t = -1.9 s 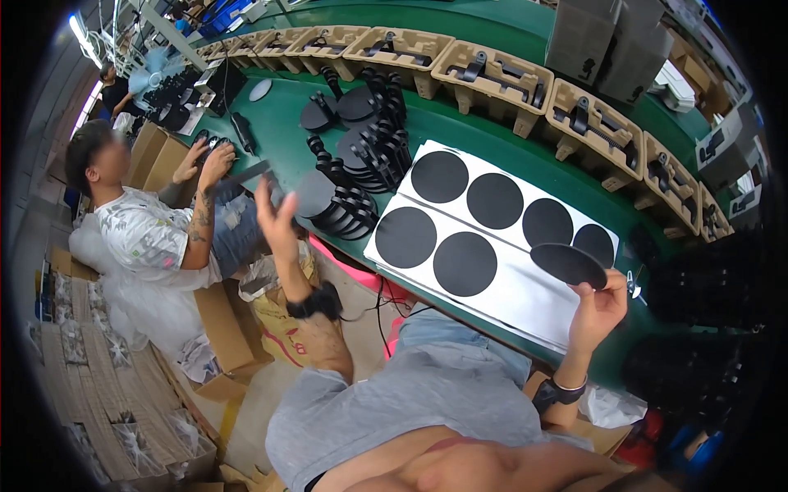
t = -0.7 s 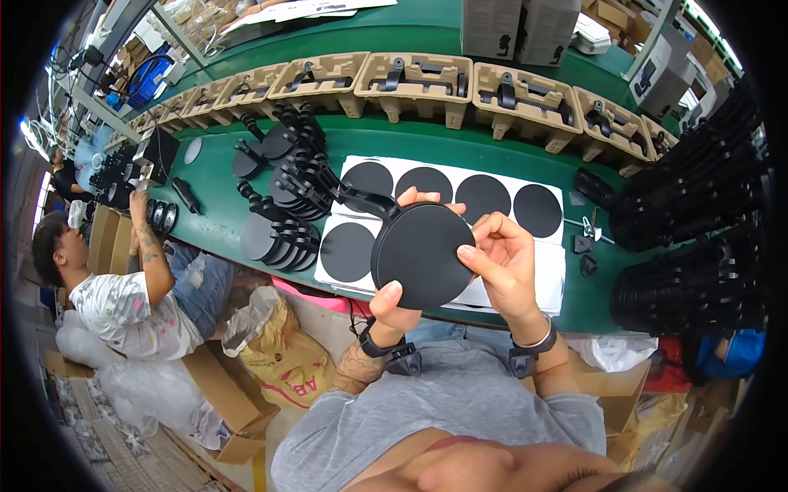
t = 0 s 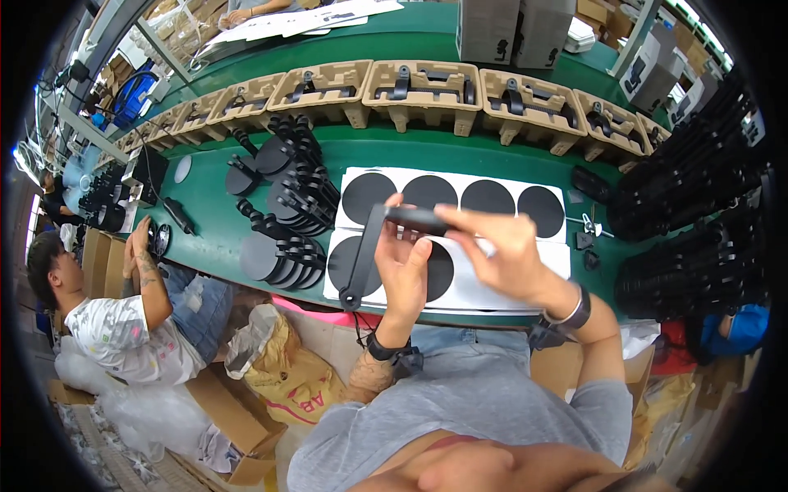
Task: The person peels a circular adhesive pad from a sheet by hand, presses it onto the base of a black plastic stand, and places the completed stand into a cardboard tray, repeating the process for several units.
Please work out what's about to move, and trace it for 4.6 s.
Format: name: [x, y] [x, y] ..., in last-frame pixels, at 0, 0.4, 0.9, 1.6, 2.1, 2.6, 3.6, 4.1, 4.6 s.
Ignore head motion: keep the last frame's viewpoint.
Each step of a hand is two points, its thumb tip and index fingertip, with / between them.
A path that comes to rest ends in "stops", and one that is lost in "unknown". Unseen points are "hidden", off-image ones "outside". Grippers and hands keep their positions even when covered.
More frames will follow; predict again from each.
black plastic stand: [396, 226] [421, 55] hidden hidden hidden hidden hidden hidden hidden
black plastic stand: [261, 252] [261, 252] [261, 252] [261, 252] [261, 252] [261, 252] [418, 238] [426, 238] [421, 251]
round black adhesive pad: [435, 271] [435, 271] [435, 271] [435, 271] [416, 290] [491, 206] [451, 250] [444, 245] [444, 252]
left hand: [431, 240]/[398, 197] [470, 243]/[478, 217] [408, 258]/[431, 228] [279, 258]/[309, 222] [345, 256]/[346, 232] [326, 261]/[283, 248] [372, 288]/[392, 178] [399, 282]/[403, 178] [435, 303]/[403, 199]
right hand: [452, 237]/[442, 206] [433, 39]/[437, 36] [376, 87]/[390, 85] [373, 267]/[361, 228] [416, 276]/[410, 261] [516, 185]/[527, 185] [493, 237]/[502, 226] [485, 235]/[494, 227] [472, 241]/[484, 237]

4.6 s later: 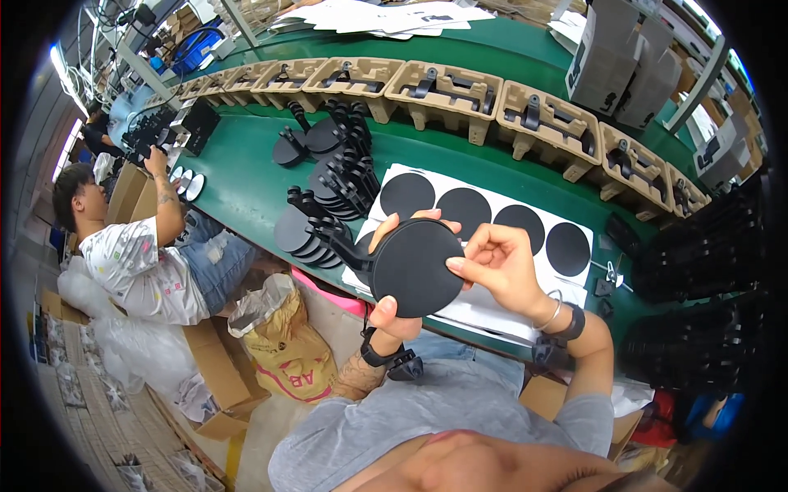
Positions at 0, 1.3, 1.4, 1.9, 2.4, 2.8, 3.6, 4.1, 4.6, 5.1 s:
black plastic stand: [401, 261] [342, 287] [338, 289] [338, 283] [349, 250] [403, 188] [447, 161] [387, 192] [414, 103] hidden
left hand: [387, 308]/[391, 210] [375, 308]/[361, 285] [369, 310]/[356, 287] [366, 302]/[351, 275] [366, 263]/[358, 231] [477, 369]/[570, 404] [637, 356]/[694, 386] [386, 447]/[427, 444] [335, 285]/[324, 250] [353, 287]/[326, 263]
right hand: [452, 264]/[467, 264] [403, 289]/[382, 278] [393, 293]/[375, 280] [378, 285]/[368, 272] [393, 246]/[388, 229] [427, 204]/[434, 176] [481, 178]/[485, 153] [422, 204]/[428, 177] [440, 83]/[445, 74] [398, 78]/[404, 76]

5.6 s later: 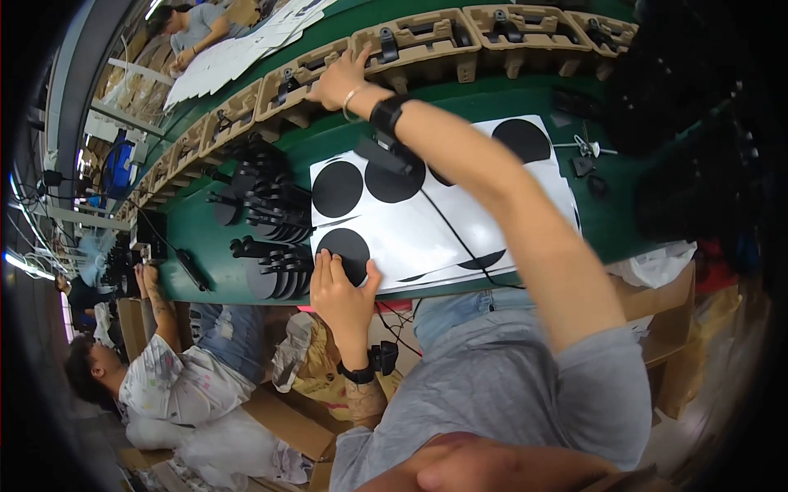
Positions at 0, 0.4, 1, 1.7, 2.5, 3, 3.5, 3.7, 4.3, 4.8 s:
black plastic stand: [262, 274] [262, 274] [262, 274] [262, 274] [262, 274] [262, 274] [273, 245] [277, 248] [268, 262] [259, 284]
round black adhesive pad: [343, 256] [343, 265] [347, 246] [368, 207] [271, 294] [389, 238] [314, 258] [324, 247] [303, 253] [296, 256]
white backing sheet: [433, 237] [449, 238] [606, 282] hidden hidden hidden hidden hidden hidden hidden
left hand: [364, 263]/[335, 257] [359, 270]/[339, 265] [311, 244]/[325, 238] [326, 222]/[339, 227] [249, 321]/[251, 305] [357, 232]/[378, 239] [285, 252]/[254, 243] [299, 260]/[264, 236] [285, 269]/[257, 261] [247, 312]/[241, 241]
right hand: [309, 104]/[327, 85] [477, 306]/[466, 243] [654, 290]/[647, 278] [613, 227]/[618, 228] [661, 209]/[674, 211] [453, 250]/[438, 254] [349, 219]/[343, 223] [350, 220]/[345, 217] [329, 234]/[330, 229] [324, 232]/[333, 219]

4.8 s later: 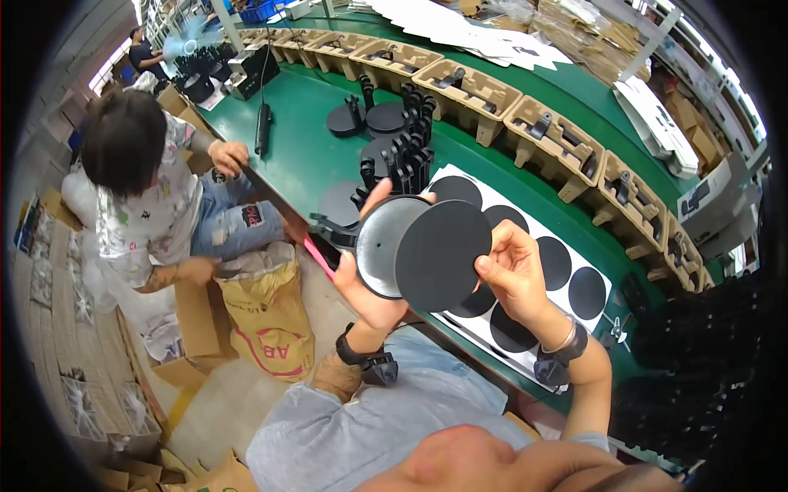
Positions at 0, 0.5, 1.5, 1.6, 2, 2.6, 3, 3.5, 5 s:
black plastic stand: [387, 244] [395, 245] [394, 251] [393, 250] [388, 262] [387, 221] [421, 209] [448, 182] hidden
round black adhesive pad: [443, 256] [434, 254] [413, 256] [412, 256] [407, 261] hidden hidden hidden hidden
left hand: [335, 249]/[382, 180] [362, 250]/[408, 188] [360, 268]/[394, 192] [364, 271]/[394, 192] [387, 301]/[390, 210] [394, 232]/[380, 195] [397, 222]/[388, 203] [426, 204]/[438, 201] [399, 265]/[386, 231]
right hand: [475, 259]/[486, 255] [468, 260]/[478, 257] [450, 268]/[458, 267] [448, 269]/[457, 269] [427, 262]/[445, 269] [452, 226]/[436, 203] [453, 217]/[454, 186] [478, 197]/[485, 172] [487, 153]/[508, 143]

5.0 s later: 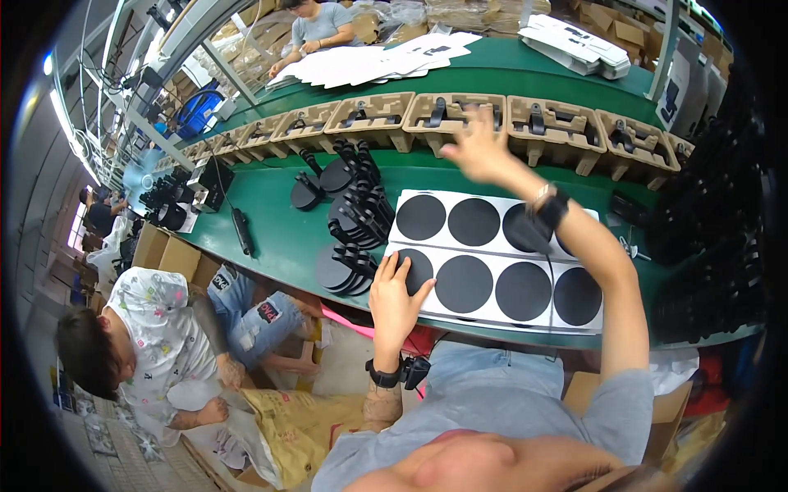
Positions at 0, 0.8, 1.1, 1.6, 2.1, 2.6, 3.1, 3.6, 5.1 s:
black plastic stand: [336, 264] [336, 264] [336, 264] [342, 262] [307, 269] [426, 268] [436, 266] [428, 263] hidden
round black adhesive pad: [523, 292] [523, 292] [512, 283] [533, 233] [506, 265] [441, 270] [440, 256] [434, 253] hidden
left hand: [429, 283]/[404, 262] [413, 282]/[391, 263] [420, 279]/[396, 260] [351, 277]/[327, 250] [311, 285]/[289, 248] [382, 273]/[428, 221] [420, 289]/[436, 221] [422, 289]/[412, 229] [439, 251]/[431, 239]
right hand: [451, 151]/[464, 133] [503, 289]/[486, 275] [513, 285]/[495, 275] [552, 226]/[564, 218] [546, 266]/[549, 260] [482, 277]/[489, 276] [480, 274]/[488, 273] [464, 272]/[486, 253] [432, 125]/[446, 118]

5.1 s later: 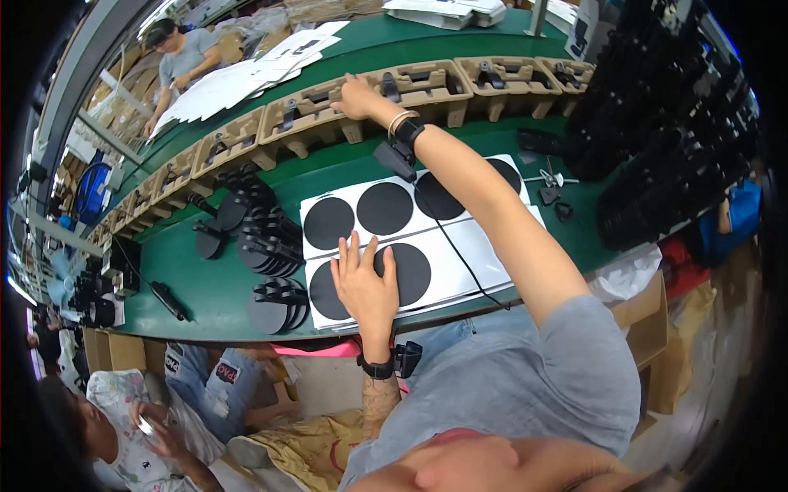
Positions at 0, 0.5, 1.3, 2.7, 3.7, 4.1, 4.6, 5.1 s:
black plastic stand: [270, 309] [270, 309] hidden [263, 282] [272, 275] [222, 266] [224, 281] [330, 234]
round black adhesive pad: hidden [506, 255] [560, 260] [332, 236] [283, 263] [212, 255] [197, 273] hidden
left hand: [387, 251]/[373, 240] [366, 258]/[353, 247] [329, 257]/[314, 249] [292, 291]/[244, 268] [257, 310]/[253, 252] [232, 286]/[217, 234] [232, 305]/[210, 252] [347, 276]/[339, 247]
right hand: [332, 108]/[347, 96] [495, 239]/[475, 230] [565, 240]/[565, 238] [357, 226]/[356, 219] [323, 243]/[329, 234] [273, 240]/[286, 229] [294, 268]/[300, 232] [356, 208]/[339, 194]

